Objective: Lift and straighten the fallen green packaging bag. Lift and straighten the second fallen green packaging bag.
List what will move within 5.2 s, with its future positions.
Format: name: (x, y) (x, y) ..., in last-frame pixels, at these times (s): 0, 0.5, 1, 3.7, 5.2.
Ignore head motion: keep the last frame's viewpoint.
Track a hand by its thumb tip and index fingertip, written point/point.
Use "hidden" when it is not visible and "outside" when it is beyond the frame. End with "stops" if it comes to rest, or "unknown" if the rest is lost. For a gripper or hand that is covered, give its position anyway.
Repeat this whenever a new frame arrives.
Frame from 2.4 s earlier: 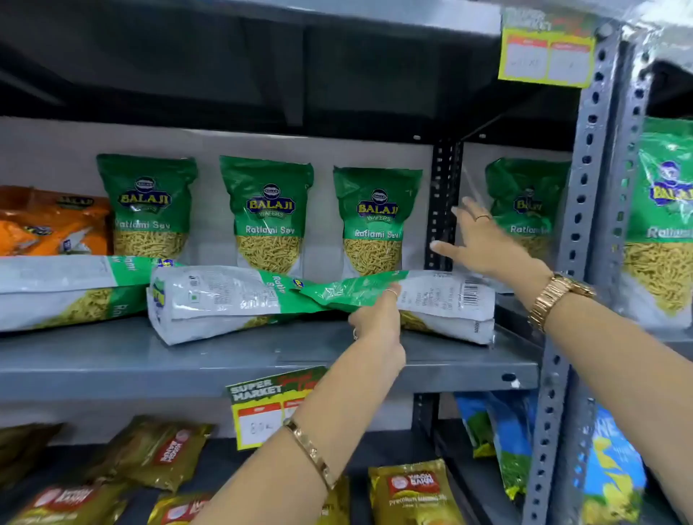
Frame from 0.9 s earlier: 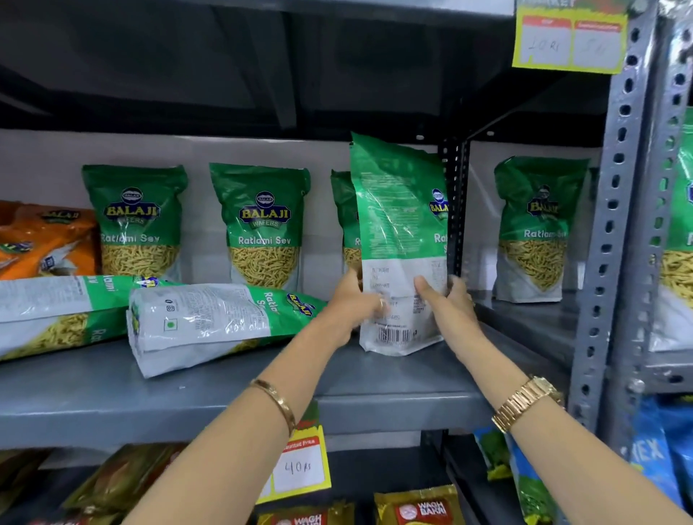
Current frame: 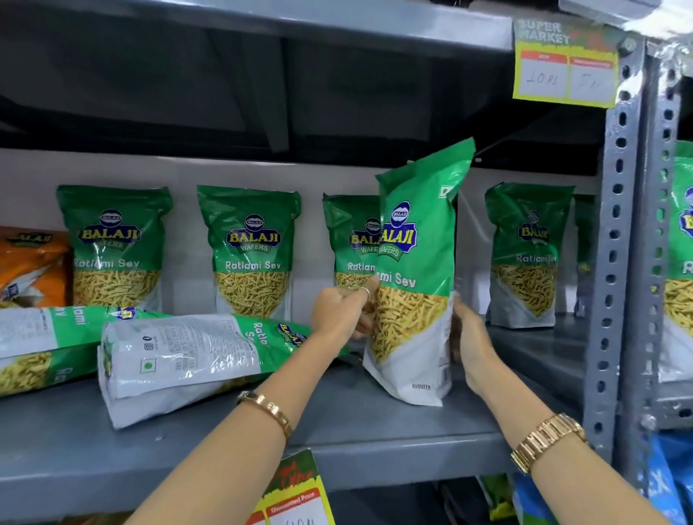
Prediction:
green Balaji Ratlami Sev bag: (417, 276) (413, 274) (414, 274) (381, 281) (381, 281)
green Balaji Ratlami Sev bag: (200, 363) (200, 363) (200, 363) (255, 259) (240, 271)
left hand: (379, 276)/(373, 310) (391, 282)/(390, 302) (418, 313)/(371, 303) (211, 359)/(200, 345) (178, 281)/(226, 311)
right hand: (444, 286)/(423, 304) (391, 333)/(425, 295) (426, 324)/(429, 317) (293, 244)/(304, 233) (272, 281)/(279, 301)

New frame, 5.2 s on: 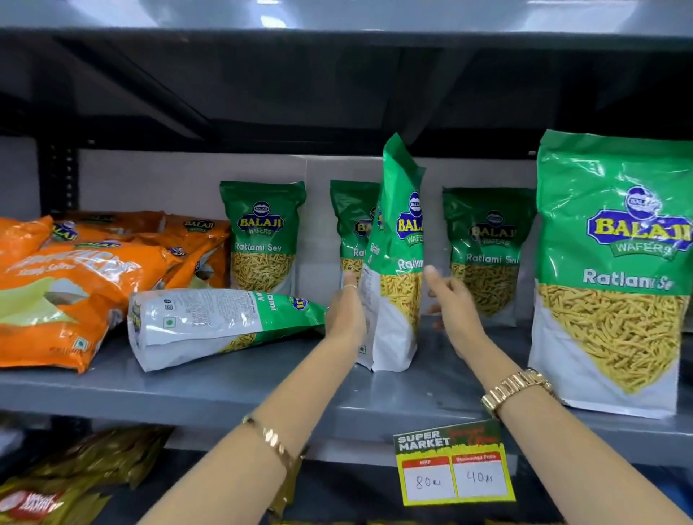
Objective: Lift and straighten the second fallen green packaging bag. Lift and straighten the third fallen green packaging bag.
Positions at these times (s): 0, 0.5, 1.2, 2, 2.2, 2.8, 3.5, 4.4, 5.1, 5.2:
green Balaji Ratlami Sev bag: (217, 324) (217, 324) (217, 324) (217, 324) (217, 324) (217, 324) (217, 324) (217, 324) (232, 317) (239, 306)
left hand: (351, 264)/(376, 292) (403, 303)/(357, 305) (365, 284)/(346, 299) (359, 285)/(344, 290) (385, 323)/(360, 298) (389, 340)/(357, 293) (387, 339)/(360, 301) (150, 273)/(133, 260) (165, 298)/(162, 297) (179, 297)/(170, 291)
right hand: (423, 268)/(425, 286) (416, 270)/(403, 287) (400, 287)/(418, 285) (419, 278)/(463, 261) (419, 220)/(434, 188) (359, 130)/(367, 135) (438, 207)/(469, 198) (219, 300)/(280, 282) (220, 305)/(251, 310) (232, 306)/(255, 303)

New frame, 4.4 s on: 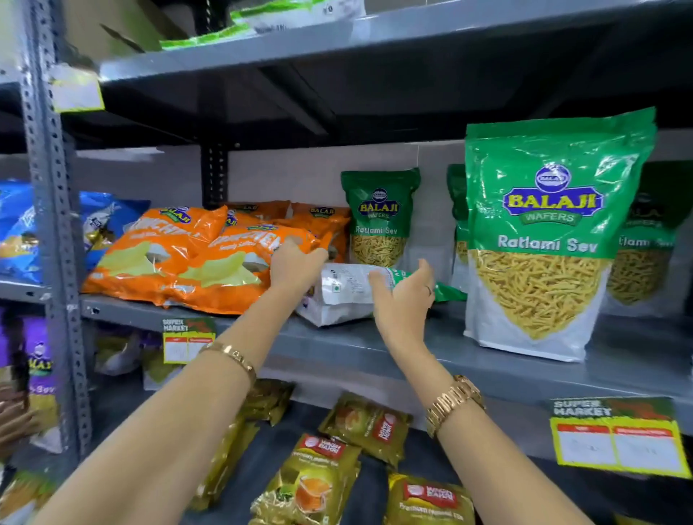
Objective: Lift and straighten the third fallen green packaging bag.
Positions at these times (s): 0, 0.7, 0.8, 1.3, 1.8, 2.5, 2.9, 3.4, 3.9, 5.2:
green Balaji Ratlami Sev bag: (360, 292) (370, 289) (376, 280) (383, 235) (382, 234) (374, 229) (371, 228) (365, 230) stops
left hand: (319, 249)/(301, 238) (324, 270)/(315, 270) (334, 269)/(320, 265) (375, 301)/(349, 286) (387, 270)/(360, 255) (317, 235)/(336, 251) (358, 260)/(340, 264) (364, 281)/(333, 259) (359, 292)/(329, 261) (352, 314)/(333, 263)
right hand: (376, 271)/(421, 259) (367, 277)/(387, 284) (376, 279)/(391, 277) (402, 278)/(404, 251) (419, 241)/(397, 250) (409, 234)/(410, 246) (391, 243)/(388, 258) (367, 264)/(395, 260) (365, 270)/(395, 266) (436, 165)/(425, 170)

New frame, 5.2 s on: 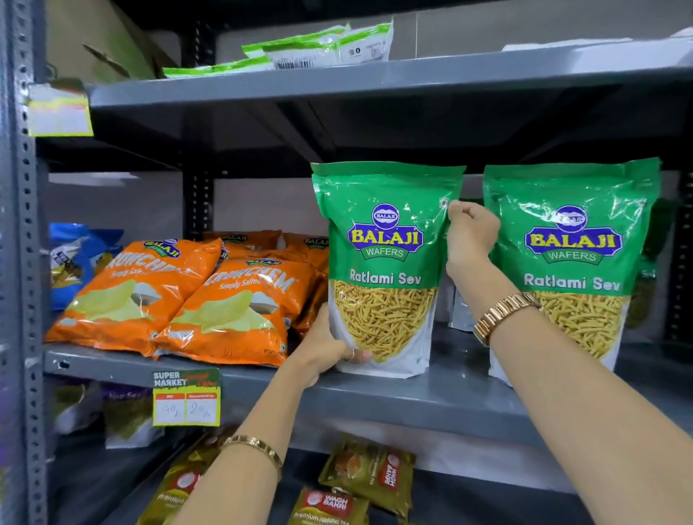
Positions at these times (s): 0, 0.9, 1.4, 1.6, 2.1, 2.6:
left hand: (373, 357)/(345, 301) (372, 355)/(340, 300) (371, 355)/(343, 302) (372, 354)/(345, 304) (373, 352)/(338, 300) (423, 344)/(336, 289)
right hand: (455, 203)/(444, 207) (372, 154)/(365, 157) (348, 193)/(350, 164) (349, 220)/(354, 188) (491, 296)/(537, 262) (529, 337)/(631, 306)

